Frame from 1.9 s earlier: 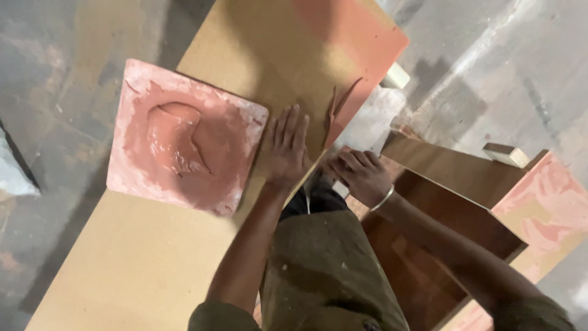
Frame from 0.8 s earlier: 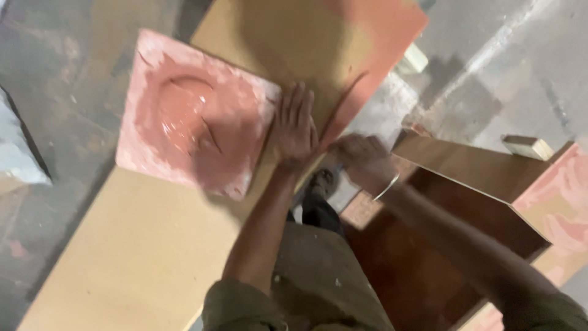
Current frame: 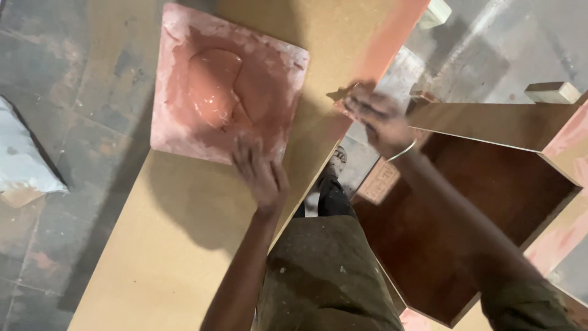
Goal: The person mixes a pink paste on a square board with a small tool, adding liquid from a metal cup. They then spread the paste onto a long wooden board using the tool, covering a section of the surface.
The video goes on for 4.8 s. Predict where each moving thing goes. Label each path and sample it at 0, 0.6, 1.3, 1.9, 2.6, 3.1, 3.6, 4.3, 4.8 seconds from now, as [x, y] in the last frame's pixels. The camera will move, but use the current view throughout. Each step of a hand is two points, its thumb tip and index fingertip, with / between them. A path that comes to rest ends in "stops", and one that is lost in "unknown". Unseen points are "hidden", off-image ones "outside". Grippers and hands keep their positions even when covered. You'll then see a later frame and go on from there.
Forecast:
flat putty scraper coated with pink paste: [347, 107] [346, 119] [303, 225] [287, 249] [300, 194] [277, 140] [248, 113] [241, 143] [271, 221]
left hand: [276, 159]/[261, 138] [270, 171]/[255, 154] [267, 176]/[254, 155] [249, 193]/[234, 172] [227, 222]/[214, 204] [230, 196]/[210, 175] [235, 192]/[218, 169] [233, 197]/[217, 173] [222, 223]/[208, 203]
right hand: [360, 119]/[348, 108] [347, 129]/[343, 122] [310, 228]/[299, 209] [289, 251]/[283, 238] [303, 205]/[296, 189] [289, 159]/[283, 141] [257, 130]/[251, 117] [248, 156]/[231, 148] [291, 226]/[268, 219]

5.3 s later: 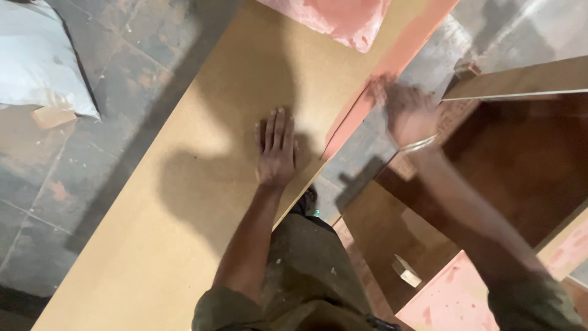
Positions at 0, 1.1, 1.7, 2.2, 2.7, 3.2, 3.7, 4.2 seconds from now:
flat putty scraper coated with pink paste: [379, 92] [335, 142] [286, 198] [296, 194] [253, 262] [231, 282] [201, 325] outside
left hand: [295, 142]/[289, 117] [271, 167]/[264, 143] [234, 230]/[225, 210] [232, 232]/[224, 213] [230, 232]/[225, 213] [215, 243]/[208, 223] [160, 309]/[152, 293] [162, 309]/[153, 291]
right hand: [390, 110]/[386, 92] [343, 154]/[344, 141] [304, 218]/[283, 202] [307, 213]/[302, 193] [261, 270]/[246, 257] [241, 282]/[232, 269] [206, 324]/[197, 312] outside

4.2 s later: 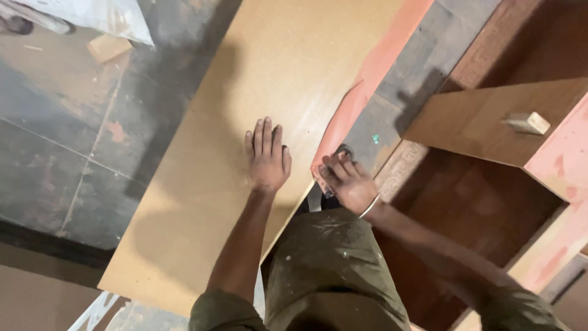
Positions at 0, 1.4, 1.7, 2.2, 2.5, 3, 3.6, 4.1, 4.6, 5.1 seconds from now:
flat putty scraper coated with pink paste: [324, 179] [317, 116] [298, 180] [299, 180] [323, 118] [294, 181] [289, 193] [272, 204] [288, 172] [327, 155]
left hand: [285, 150]/[277, 127] [258, 177]/[243, 158] [257, 180]/[243, 159] [256, 178]/[242, 157] [259, 179]/[244, 159] [250, 186]/[239, 166] [226, 220]/[214, 199] stops
right hand: [334, 180]/[322, 163] [318, 123]/[318, 112] [297, 181]/[286, 173] [309, 177]/[300, 162] [326, 125]/[328, 115] [315, 190]/[294, 179] [294, 195]/[292, 186] [285, 208]/[268, 196] [294, 181]/[296, 169] [335, 170]/[328, 151]

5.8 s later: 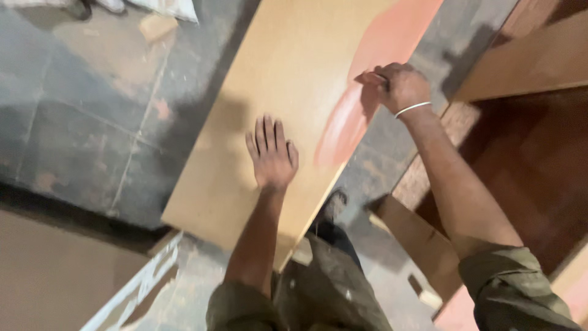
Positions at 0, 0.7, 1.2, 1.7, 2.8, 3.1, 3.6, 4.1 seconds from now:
flat putty scraper coated with pink paste: [372, 79] [320, 212] [305, 211] [304, 229] [277, 276] [298, 221] [283, 248] [302, 227]
left hand: [292, 142]/[277, 120] [285, 156]/[279, 134] [274, 186]/[270, 161] [273, 188]/[270, 163] [266, 193]/[264, 171] [248, 208]/[247, 181] stops
right hand: [379, 82]/[384, 78] [327, 223]/[316, 206] [310, 217]/[307, 201] [311, 244]/[302, 225] [281, 290]/[270, 273] [299, 229]/[299, 217] [299, 264]/[286, 245] [307, 241]/[304, 225]

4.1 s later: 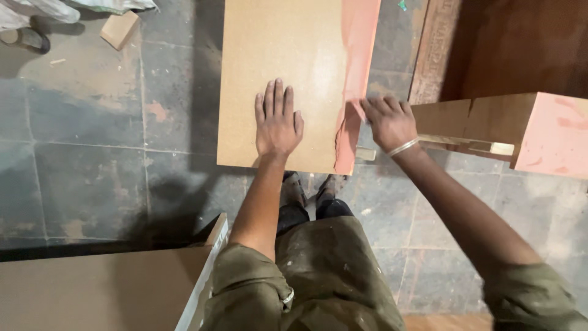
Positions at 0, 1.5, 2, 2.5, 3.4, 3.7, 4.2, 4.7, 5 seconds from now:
flat putty scraper coated with pink paste: [361, 111] hidden outside outside outside outside outside outside outside
left hand: [299, 115]/[290, 88] outside outside outside outside outside outside outside outside

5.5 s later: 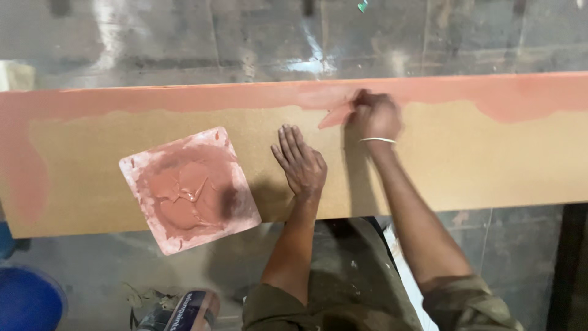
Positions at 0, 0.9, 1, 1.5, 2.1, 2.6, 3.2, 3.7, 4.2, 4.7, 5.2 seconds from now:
flat putty scraper coated with pink paste: [358, 103] [410, 98] [386, 98] [404, 130] [412, 127] [410, 177] [411, 174] [477, 189] [584, 180] [553, 194] [505, 201]
left hand: [311, 149]/[293, 128] [312, 152]/[293, 127] [311, 151]/[292, 127] [312, 156]/[291, 131] [313, 152]/[293, 128] [331, 176]/[321, 153] [339, 174]/[328, 151] [434, 165]/[414, 136] unknown
right hand: [367, 108]/[365, 107] [410, 105]/[415, 97] [388, 99]/[389, 99] [408, 143]/[401, 124] [415, 131]/[415, 123] [410, 193]/[405, 175] [417, 179]/[416, 168] [487, 210]/[484, 194] outside [558, 195]/[556, 185] [516, 200]/[511, 194]

